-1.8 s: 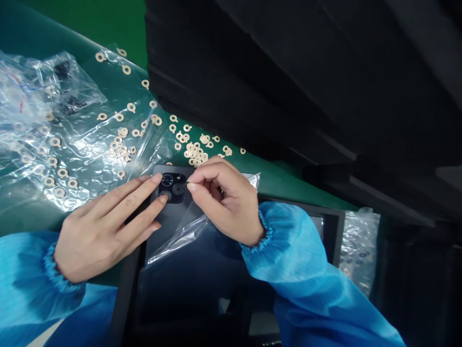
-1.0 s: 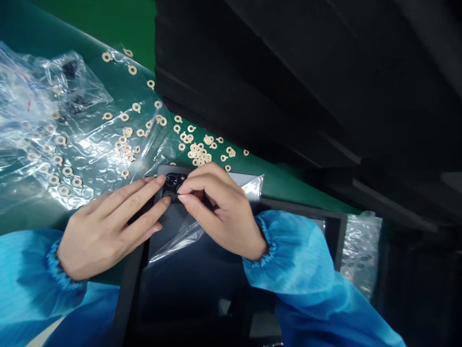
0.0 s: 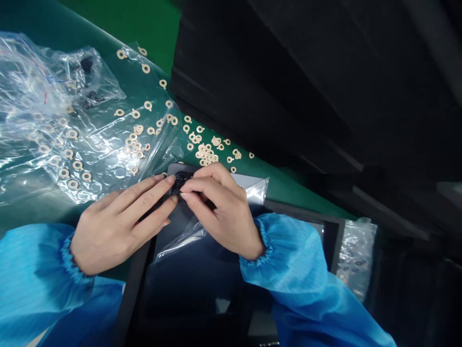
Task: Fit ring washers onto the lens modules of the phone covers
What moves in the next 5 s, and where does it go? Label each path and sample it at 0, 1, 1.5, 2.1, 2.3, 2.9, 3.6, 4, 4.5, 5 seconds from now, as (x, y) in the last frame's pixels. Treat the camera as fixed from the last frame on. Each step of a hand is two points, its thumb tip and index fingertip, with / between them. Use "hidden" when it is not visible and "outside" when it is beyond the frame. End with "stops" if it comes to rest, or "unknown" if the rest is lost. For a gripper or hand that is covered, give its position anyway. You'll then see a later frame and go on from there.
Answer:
small black lens ring: (179, 194) (181, 193) (181, 193) (242, 204) hidden hidden hidden hidden hidden hidden
left hand: (162, 213)/(177, 197) (159, 210)/(177, 197) (161, 211)/(177, 197) (157, 214)/(174, 199) (157, 215)/(171, 200) (175, 195)/(167, 192) (173, 182)/(174, 151) (183, 186)/(178, 160) (162, 195)/(178, 168) (160, 219)/(179, 197)
right hand: (189, 190)/(182, 197) (189, 188)/(184, 195) (189, 189)/(185, 197) (247, 209)/(253, 212) unknown

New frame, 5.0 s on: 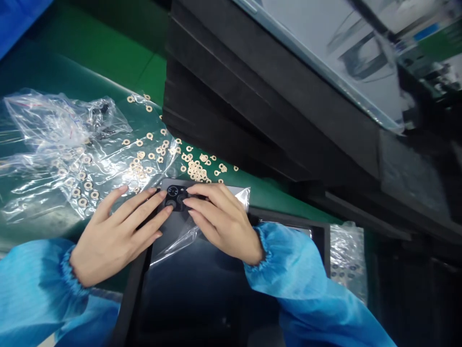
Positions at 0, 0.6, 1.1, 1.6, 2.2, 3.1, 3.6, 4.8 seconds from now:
right hand: (194, 210)/(182, 204) (186, 214)/(177, 206) (192, 210)/(186, 207) (190, 213)/(182, 199) (186, 216)/(178, 206) (184, 216)/(174, 206) (182, 218)/(175, 208) (203, 208)/(192, 205)

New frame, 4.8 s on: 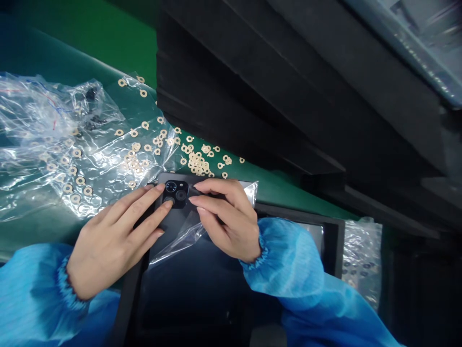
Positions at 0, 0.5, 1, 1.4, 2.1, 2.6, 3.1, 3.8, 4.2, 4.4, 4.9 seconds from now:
left hand: (159, 225)/(170, 202) (162, 228)/(169, 201) (155, 225)/(168, 202) (158, 226)/(170, 202) (59, 231)/(65, 229) (156, 239)/(166, 207) (159, 236)/(168, 202) (162, 230)/(172, 201) (160, 232)/(170, 203) (158, 231)/(168, 205) (163, 231)/(172, 200)
right hand: (203, 206)/(190, 203) (203, 203)/(190, 202) (183, 211)/(174, 202) (180, 212)/(173, 202) (186, 211)/(178, 210) (184, 221)/(171, 206) (182, 223)/(178, 213) (187, 217)/(181, 195) (186, 215)/(180, 196) stops

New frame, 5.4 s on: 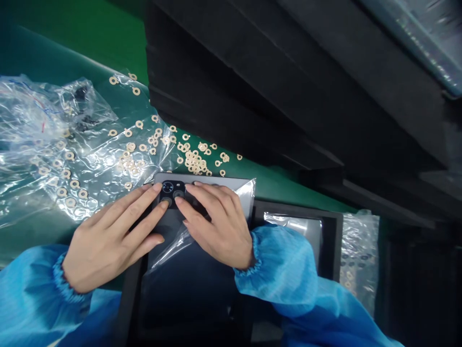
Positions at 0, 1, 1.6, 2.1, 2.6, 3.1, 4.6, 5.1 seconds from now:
left hand: (160, 231)/(166, 202) (157, 230)/(160, 205) (157, 228)/(163, 205) (155, 228)/(164, 204) (156, 227)/(156, 212) (151, 228)/(153, 215) (150, 204)/(146, 206) (158, 208)/(167, 209)
right hand: (187, 214)/(177, 200) (184, 211)/(179, 204) (168, 189)/(173, 196) (163, 192)/(171, 194) (173, 203)/(169, 209) (173, 203)/(169, 207) (179, 232)/(177, 238) (180, 232)/(178, 238)

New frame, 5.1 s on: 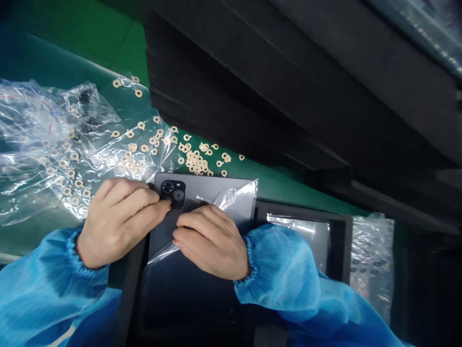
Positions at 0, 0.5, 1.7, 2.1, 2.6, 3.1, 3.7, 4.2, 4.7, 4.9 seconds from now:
black ring washer: hidden hidden hidden hidden hidden hidden hidden (105, 251) (165, 216) (189, 202)
tan ring-shaped backing paper: hidden hidden hidden hidden hidden hidden hidden hidden (118, 281) (106, 195)
left hand: (159, 208)/(167, 209) (153, 215)/(168, 204) (91, 211)/(55, 177) (90, 210)/(58, 177) (86, 211)/(80, 183) (86, 210)/(61, 177) (62, 221)/(71, 194) (91, 271)/(106, 264) (101, 272)/(106, 283) (101, 198)/(85, 211)
right hand: (179, 232)/(178, 238) (180, 231)/(179, 238) (87, 194)/(91, 193) (92, 194)/(90, 197) (71, 205)/(65, 209) (85, 197)/(82, 200) (60, 214)/(51, 214) (67, 285)/(89, 259) (96, 339)/(98, 337) (189, 205)/(188, 218)

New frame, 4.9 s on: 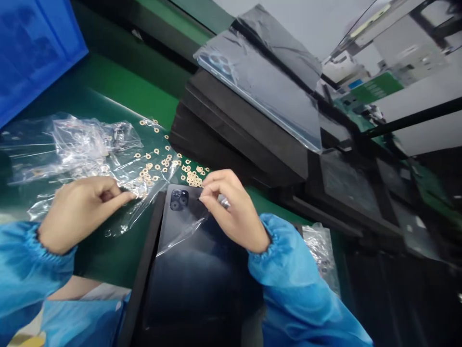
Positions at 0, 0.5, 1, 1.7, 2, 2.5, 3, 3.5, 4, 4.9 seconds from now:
black ring washer: (200, 199) (186, 199) (183, 200) (186, 194) (186, 194) hidden hidden hidden hidden hidden
black ring washer: hidden hidden hidden hidden hidden hidden hidden (100, 209) (149, 229) (183, 196)
left hand: (136, 196)/(118, 207) (180, 230)/(187, 210) (181, 226)/(187, 208) (183, 226)/(188, 203) (187, 225)/(188, 202) (154, 233)/(156, 209) (101, 203)/(95, 171) (110, 216)/(115, 215) (145, 234)/(147, 239) (167, 224)/(176, 209)
right hand: (201, 198)/(201, 205) (192, 194)/(192, 201) (189, 194)/(185, 200) (199, 188)/(196, 194) (200, 185)/(197, 190) (118, 177)/(114, 186) (109, 191)/(105, 193) (109, 204)/(99, 209) (150, 233)/(148, 230) (189, 194)/(188, 201)

